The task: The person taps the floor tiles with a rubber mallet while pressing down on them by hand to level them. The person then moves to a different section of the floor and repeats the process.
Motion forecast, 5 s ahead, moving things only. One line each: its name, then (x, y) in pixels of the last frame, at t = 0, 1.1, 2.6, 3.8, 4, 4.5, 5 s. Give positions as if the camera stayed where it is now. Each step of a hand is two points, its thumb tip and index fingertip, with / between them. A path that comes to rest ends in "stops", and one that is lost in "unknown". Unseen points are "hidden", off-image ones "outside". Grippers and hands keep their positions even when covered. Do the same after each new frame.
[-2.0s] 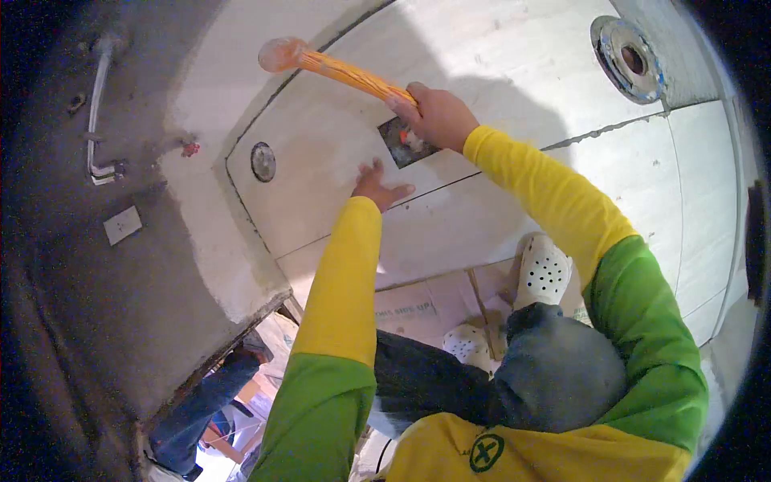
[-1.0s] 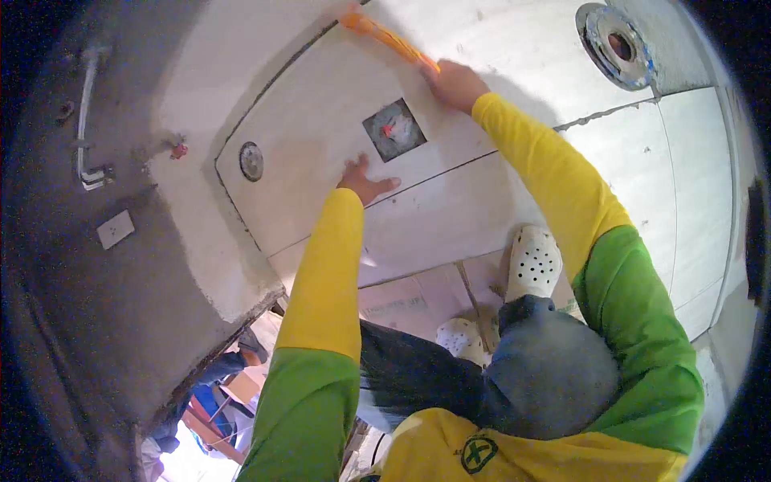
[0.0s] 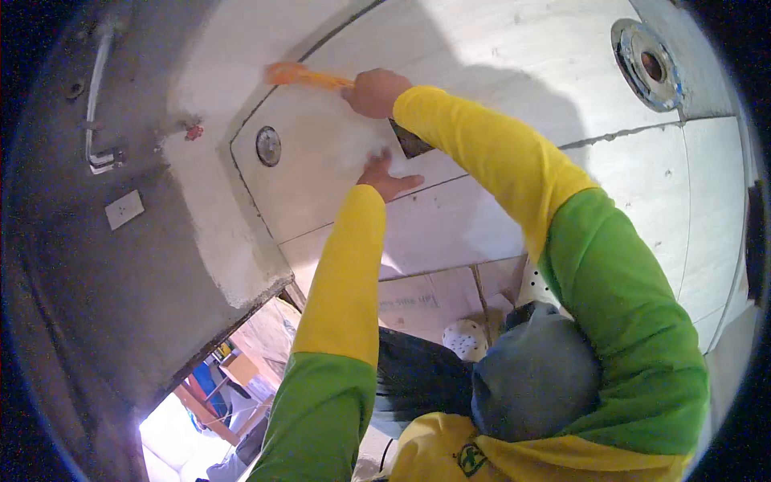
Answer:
orange-handled rubber mallet: (313, 78) (520, 140) (565, 129) (584, 72) (554, 21) (527, 13) outside
left hand: (422, 183)/(382, 147) (428, 182)/(383, 144) (418, 177)/(379, 136) (508, 138)/(486, 83) (514, 142)/(487, 82) (515, 141)/(487, 85) unknown
right hand: (341, 93)/(367, 90) (556, 181)/(565, 190) (578, 172)/(572, 179) (613, 132)/(605, 146) (593, 84)/(582, 98) (555, 55)/(555, 74) (627, 35)/(611, 55)

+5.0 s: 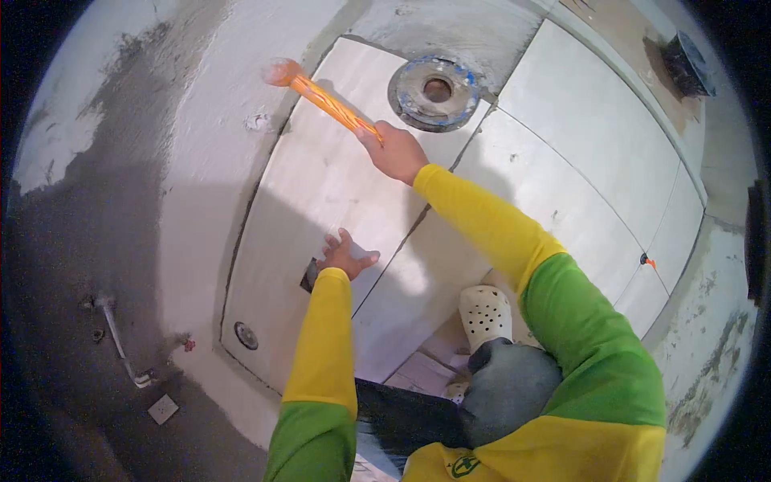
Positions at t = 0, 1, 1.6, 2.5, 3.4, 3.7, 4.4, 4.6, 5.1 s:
orange-handled rubber mallet: (324, 101) (385, 151) (435, 209) (416, 165) (416, 184) (426, 181) (440, 194) (428, 185) (456, 189)
right hand: (365, 125)/(379, 141) (422, 181)/(430, 189) (472, 242)/(481, 248) (453, 206)/(463, 214) (455, 221)/(464, 230) (464, 222)/(471, 232) (474, 231)/(480, 236) (473, 232)/(480, 238) (485, 228)/(492, 237)

